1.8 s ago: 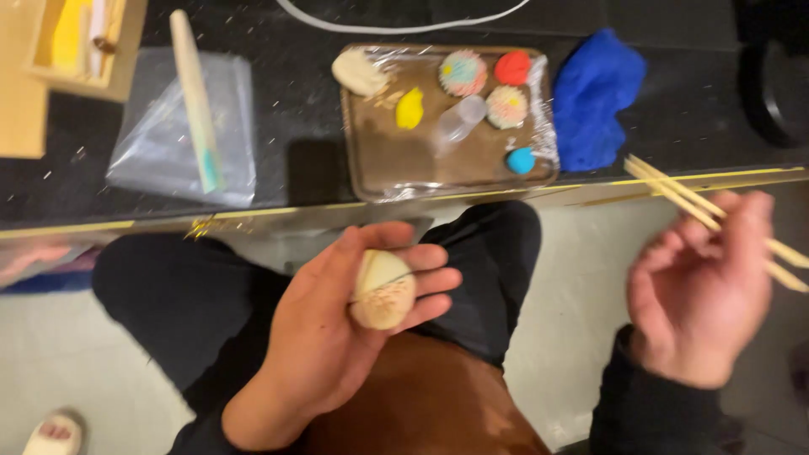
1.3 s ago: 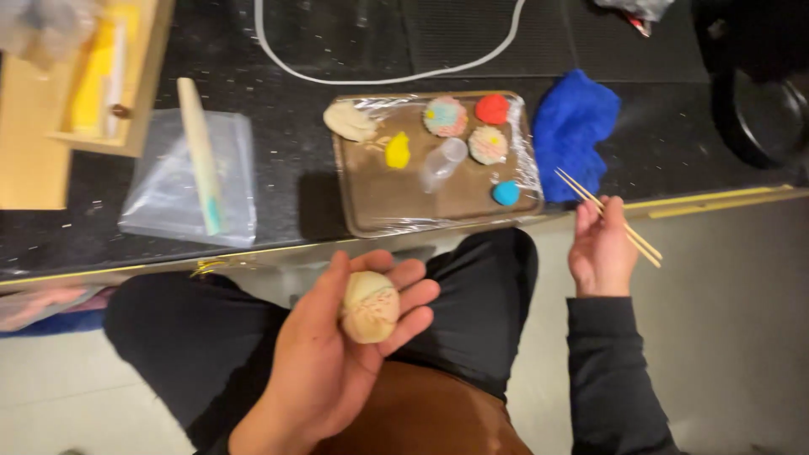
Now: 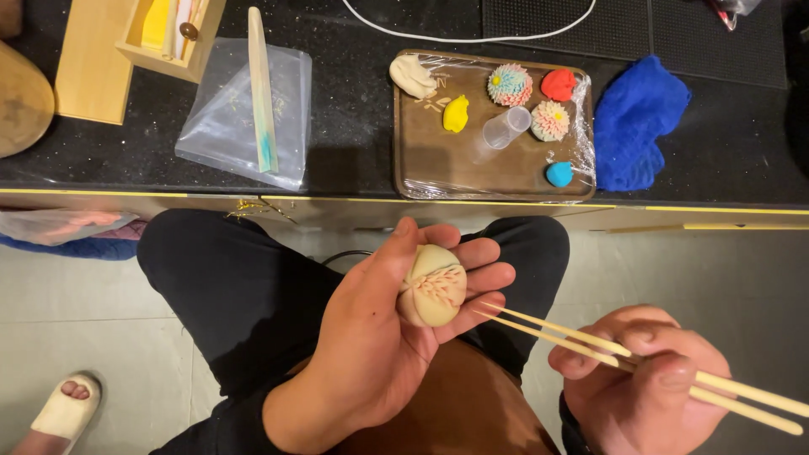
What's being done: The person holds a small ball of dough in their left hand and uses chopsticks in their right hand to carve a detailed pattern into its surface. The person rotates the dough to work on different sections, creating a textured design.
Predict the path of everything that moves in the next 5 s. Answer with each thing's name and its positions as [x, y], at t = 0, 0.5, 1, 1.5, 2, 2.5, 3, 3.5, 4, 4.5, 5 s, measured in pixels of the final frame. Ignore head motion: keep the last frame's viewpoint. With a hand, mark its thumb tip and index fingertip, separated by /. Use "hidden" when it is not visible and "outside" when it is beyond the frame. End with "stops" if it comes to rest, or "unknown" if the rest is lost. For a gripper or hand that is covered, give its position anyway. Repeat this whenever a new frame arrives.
carved cream dough ball: [434, 286] [441, 306] [445, 314] [443, 311] [443, 309] [443, 310] [441, 311] [435, 305] stops
pair of wooden chopsticks: [647, 364] [657, 380] [653, 384] [646, 380] [639, 376] [635, 374] [634, 375] [640, 381] [630, 377] [628, 375] [624, 370]
left hand: [407, 225]/[457, 240] [415, 254]/[467, 257] [414, 266]/[471, 261] [416, 260]/[470, 259] [414, 260]/[469, 256] [413, 258]/[468, 258] [411, 257]/[471, 259] [402, 259]/[457, 255] [400, 265]/[454, 254] stops
right hand: [675, 371]/[628, 343] [699, 393]/[648, 362] [697, 399]/[648, 367] [688, 391]/[643, 361] [675, 387]/[636, 357] [668, 381]/[629, 355] [665, 380]/[629, 354] [676, 381]/[627, 369] [660, 373]/[613, 365] [656, 370]/[612, 355] [648, 363]/[608, 349]

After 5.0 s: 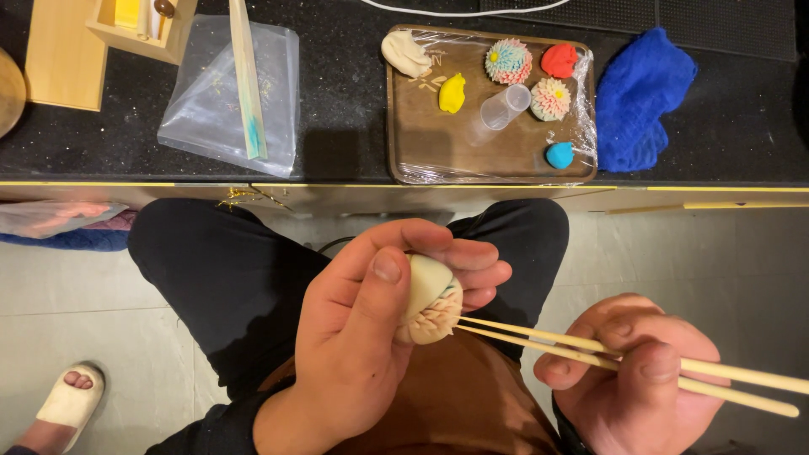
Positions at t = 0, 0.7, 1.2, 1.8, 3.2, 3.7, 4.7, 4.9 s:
carved cream dough ball: [431, 300] [433, 299] [434, 298] [432, 299] [429, 294] [425, 292] [374, 227] [400, 250]
pair of wooden chopsticks: [629, 359] [632, 355] [633, 354] [632, 356] [639, 364] [659, 360] hidden hidden
left hand: [392, 261]/[446, 243] [393, 260]/[451, 245] [392, 257]/[449, 243] [393, 259]/[447, 245] [392, 254]/[445, 241] [389, 245]/[442, 237] [339, 178]/[389, 180] [363, 195]/[405, 201]
right hand: [655, 353]/[612, 337] [656, 345]/[615, 331] [651, 343]/[611, 335] [647, 344]/[601, 339] [652, 352]/[611, 343] [682, 356]/[632, 341] unknown

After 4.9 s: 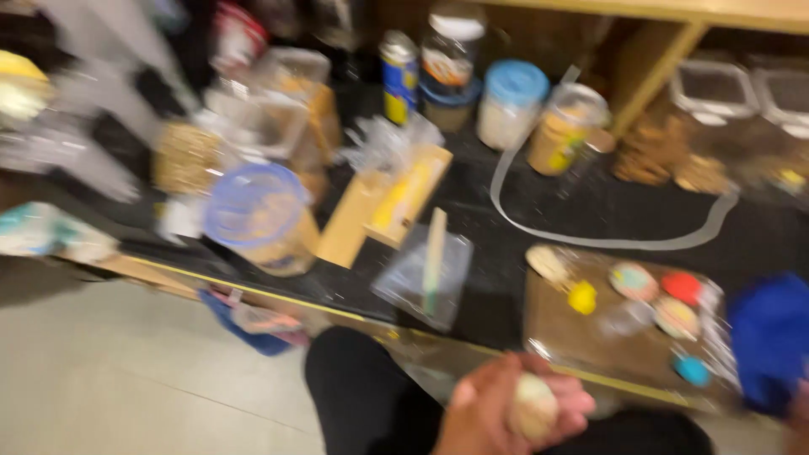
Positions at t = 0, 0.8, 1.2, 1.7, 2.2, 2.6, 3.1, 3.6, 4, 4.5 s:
carved cream dough ball: [533, 407] outside outside outside outside outside outside outside stops
left hand: [511, 355]/[542, 368] [573, 425]/outside [570, 426]/[615, 454] [567, 426]/[615, 454] [567, 426]/[613, 453] [566, 424]/[613, 452] [566, 426]/outside [549, 424]/[594, 441] stops
right hand: [763, 388]/[754, 380] outside outside outside outside outside outside outside outside outside

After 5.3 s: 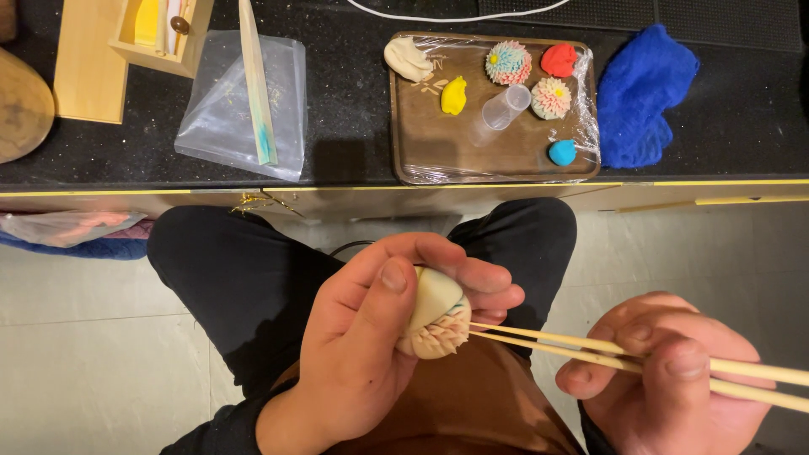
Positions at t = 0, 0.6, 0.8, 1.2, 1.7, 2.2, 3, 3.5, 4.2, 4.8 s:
carved cream dough ball: [437, 313] [438, 313] [437, 312] [437, 309] [436, 304] [429, 296] [425, 281] stops
pair of wooden chopsticks: [645, 360] [641, 359] [640, 359] [640, 362] [643, 364] [657, 356] [629, 369] [622, 365] stops
left hand: [402, 271]/[457, 262] [401, 270]/[456, 262] [401, 271]/[459, 261] [404, 264]/[461, 259] [402, 259]/[459, 256] [404, 228]/[469, 246] [395, 216]/[453, 230] stops
right hand: [675, 346]/[630, 343] [671, 344]/[624, 343] [670, 347]/[623, 343] [660, 348]/[624, 363] [671, 354]/[631, 362] [723, 366]/[671, 344] [676, 387]/[631, 350] [662, 381]/[620, 348] [657, 379]/[618, 349] [649, 373]/[606, 348]

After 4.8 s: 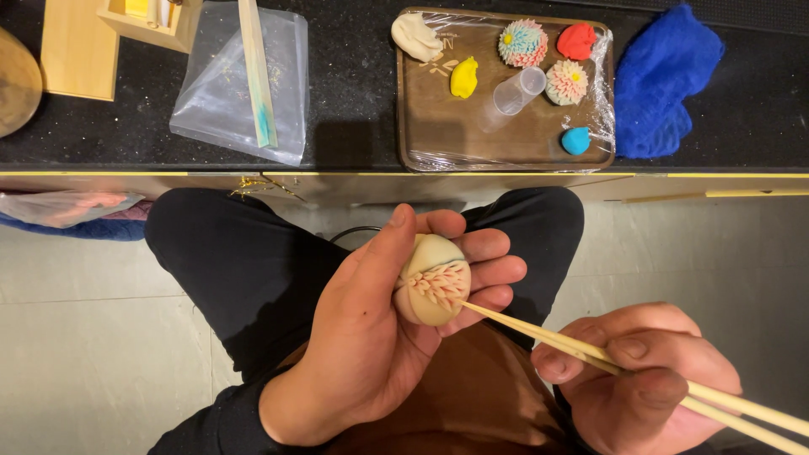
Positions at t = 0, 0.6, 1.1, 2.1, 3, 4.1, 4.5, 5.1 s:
carved cream dough ball: [434, 279] [433, 280] [424, 276] [423, 276] [423, 282] [425, 281] [422, 278] [433, 296]
pair of wooden chopsticks: [633, 370] [633, 367] [647, 358] [629, 347] [624, 345] [627, 351] [628, 354] [686, 362]
left hand: [403, 211]/[465, 228] [402, 212]/[464, 229] [382, 215]/[445, 222] [372, 224]/[436, 226] [372, 229]/[436, 231] [378, 229]/[439, 231] [374, 225]/[435, 228] [407, 229]/[467, 247]
right hand: [671, 384]/[621, 351] [671, 377]/[619, 348] [675, 344]/[633, 345] [643, 331]/[605, 327] [638, 328]/[600, 325] [639, 333]/[594, 339] [643, 338]/[607, 341] [745, 367]/[685, 350]

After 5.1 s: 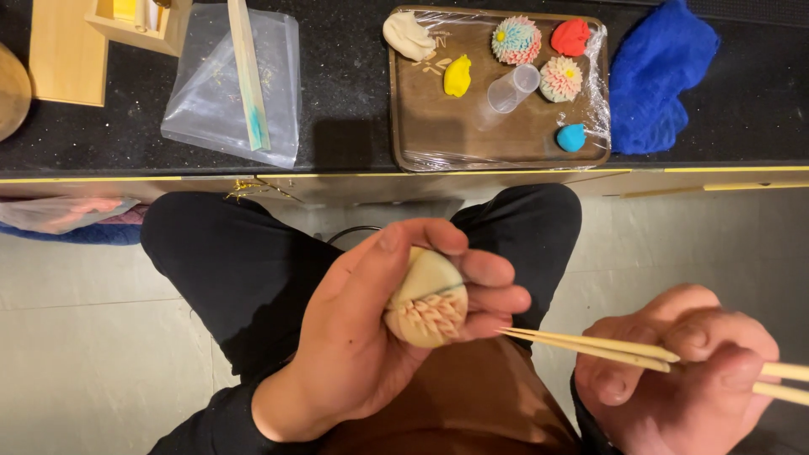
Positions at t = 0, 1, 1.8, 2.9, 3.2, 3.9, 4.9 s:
carved cream dough ball: [427, 298] [440, 313] stops
pair of wooden chopsticks: [683, 361] [655, 365] [647, 362] [665, 349] [659, 348] [648, 345] [645, 343]
left hand: [400, 231]/[461, 249] [421, 250]/[483, 270] [419, 249]/[483, 273] [405, 262]/[466, 268] stops
right hand: [741, 367]/[682, 349] [722, 382]/[665, 348] [707, 378]/[656, 344] [710, 339]/[652, 333] [705, 336]/[646, 330] [684, 329]/[638, 330] [678, 325]/[629, 327]

